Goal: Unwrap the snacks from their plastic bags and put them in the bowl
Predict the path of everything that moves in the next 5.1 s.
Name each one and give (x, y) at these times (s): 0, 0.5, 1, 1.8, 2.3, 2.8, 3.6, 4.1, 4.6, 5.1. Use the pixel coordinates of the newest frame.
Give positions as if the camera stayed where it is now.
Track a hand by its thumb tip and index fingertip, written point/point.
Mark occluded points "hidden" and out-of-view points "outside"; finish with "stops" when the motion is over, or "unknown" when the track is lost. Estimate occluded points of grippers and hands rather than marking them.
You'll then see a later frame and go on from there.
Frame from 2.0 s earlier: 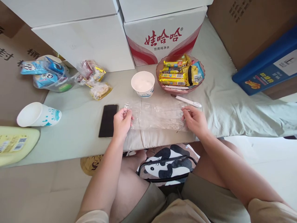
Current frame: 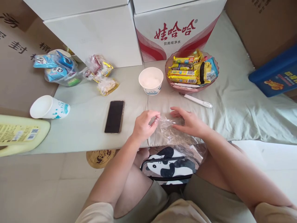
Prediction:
clear plastic wrap: (174, 135) (172, 125) (166, 126) (167, 126) (165, 126) (166, 117) (166, 117) (166, 121) stops
left hand: (157, 118)/(159, 114) (148, 109)/(150, 108) (161, 115)/(160, 111) (157, 112)/(154, 122) (156, 115)/(149, 117) (157, 117)/(149, 103) (154, 115)/(154, 112) (154, 116)/(154, 119) (154, 115)/(150, 109) (154, 115)/(151, 110)
right hand: (174, 126)/(168, 111) (175, 114)/(177, 116) (172, 116)/(172, 113) (179, 119)/(181, 122) (173, 117)/(178, 98) (172, 116)/(175, 116) (175, 115)/(174, 113) (184, 111)/(180, 118) (177, 122)/(178, 116) (179, 112)/(175, 109)

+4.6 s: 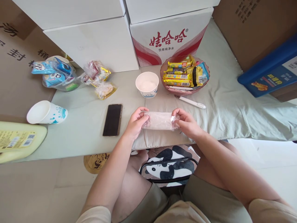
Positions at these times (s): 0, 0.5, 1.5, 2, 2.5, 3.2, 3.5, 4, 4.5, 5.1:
clear plastic wrap: (160, 121) (162, 121) (159, 120) (160, 127) (164, 120) (161, 116) (162, 119) (161, 120) (161, 120) (164, 123)
left hand: (151, 117)/(147, 112) (151, 117)/(148, 112) (155, 126)/(161, 120) (159, 126)/(159, 126) (158, 123)/(160, 122) (160, 124)/(161, 128) (160, 125)/(157, 130) (159, 126)/(152, 126) (160, 125)/(153, 119) (160, 124)/(161, 122)
right hand: (173, 123)/(174, 117) (174, 114)/(171, 111) (169, 125)/(165, 129) (166, 134)/(161, 127) (168, 124)/(167, 124) (165, 123)/(166, 126) (165, 124)/(167, 126) (164, 124)/(168, 117) (164, 126)/(167, 113) (164, 126)/(166, 111)

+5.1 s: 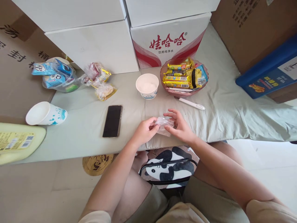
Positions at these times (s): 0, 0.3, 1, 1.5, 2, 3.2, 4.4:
clear plastic wrap: (164, 125) (163, 127) (165, 122) (166, 83) hidden hidden hidden
clear plastic wrap: (105, 92) (105, 92) (105, 92) (105, 92) (105, 92) (130, 99) (168, 116)
yellow packaged snack cake: (106, 93) (106, 93) (106, 93) (106, 93) (106, 93) (129, 100) (167, 114)
left hand: (160, 125)/(161, 123) (160, 127)/(161, 122) (164, 120)/(160, 124) (152, 122)/(154, 124) (152, 126)/(155, 127) (153, 128)/(156, 129) (168, 110)/(162, 106)
right hand: (164, 127)/(166, 112) (164, 128)/(163, 116) (164, 122)/(167, 120) (169, 88)/(174, 87) (139, 88)/(145, 89) (128, 108)/(127, 89) (175, 106)/(173, 105)

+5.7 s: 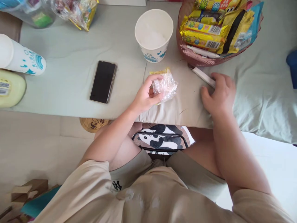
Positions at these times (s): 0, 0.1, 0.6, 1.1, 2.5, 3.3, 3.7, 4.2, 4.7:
clear plastic wrap: (164, 86) (165, 85) (162, 82) (141, 68) (164, 89) (166, 87) (161, 96) (167, 95) (165, 95)
yellow packaged snack cake: (162, 84) (163, 83) (159, 80) (138, 67) (167, 90) (170, 88) (167, 96) (168, 95) (170, 96)
white utility knife: (203, 76) (202, 79) (175, 91) (175, 93) (200, 82) stops
left hand: (164, 95)/(162, 78) (166, 96)/(162, 77) (165, 93)/(154, 70) (147, 81)/(129, 55) (147, 81)/(145, 76) (145, 83)/(146, 82) (142, 98)/(143, 103) (156, 99)/(157, 86) (161, 96)/(161, 90)
right hand: (204, 86)/(207, 77) (202, 89)/(203, 81) (182, 98)/(178, 97) (181, 100)/(179, 103) (194, 89)/(188, 91) (192, 88)/(188, 86) (185, 104)/(182, 105) (182, 102)/(180, 89) (173, 103)/(174, 89)

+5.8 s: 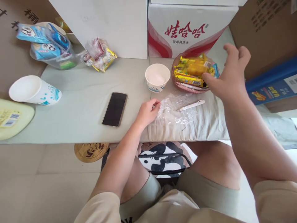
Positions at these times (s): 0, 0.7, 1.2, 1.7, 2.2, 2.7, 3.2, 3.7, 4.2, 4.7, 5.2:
clear plastic wrap: (175, 109) (176, 106) (174, 107) (166, 105) (175, 107) (166, 114) (156, 124) (153, 128) (152, 126) (154, 122) (160, 124)
left hand: (160, 104)/(161, 106) (165, 115)/(164, 109) (151, 111)/(149, 113) (145, 111)/(143, 114) (149, 112)/(141, 111) (144, 106)/(139, 105) (140, 104)/(143, 114) (158, 119)/(150, 119) (150, 106)/(145, 105) (150, 108)/(148, 102) (152, 109)/(148, 100)

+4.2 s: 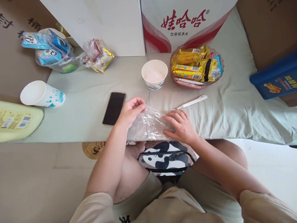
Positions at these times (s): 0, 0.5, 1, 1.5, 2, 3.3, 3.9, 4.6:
clear plastic wrap: (149, 125) (152, 121) (158, 123) (158, 115) (164, 111) (171, 104) (170, 106) (169, 110)
left hand: (146, 104)/(142, 104) (148, 107)/(145, 100) (149, 108)/(145, 99) (142, 103)/(138, 93) (144, 109)/(143, 100) (146, 101)/(140, 96) stops
right hand: (164, 129)/(162, 118) (166, 126)/(169, 112) (179, 115)/(178, 107) (181, 115)/(180, 112) (192, 108)/(190, 103) (202, 101)/(198, 103) (195, 107)/(194, 99) (197, 108)/(193, 103)

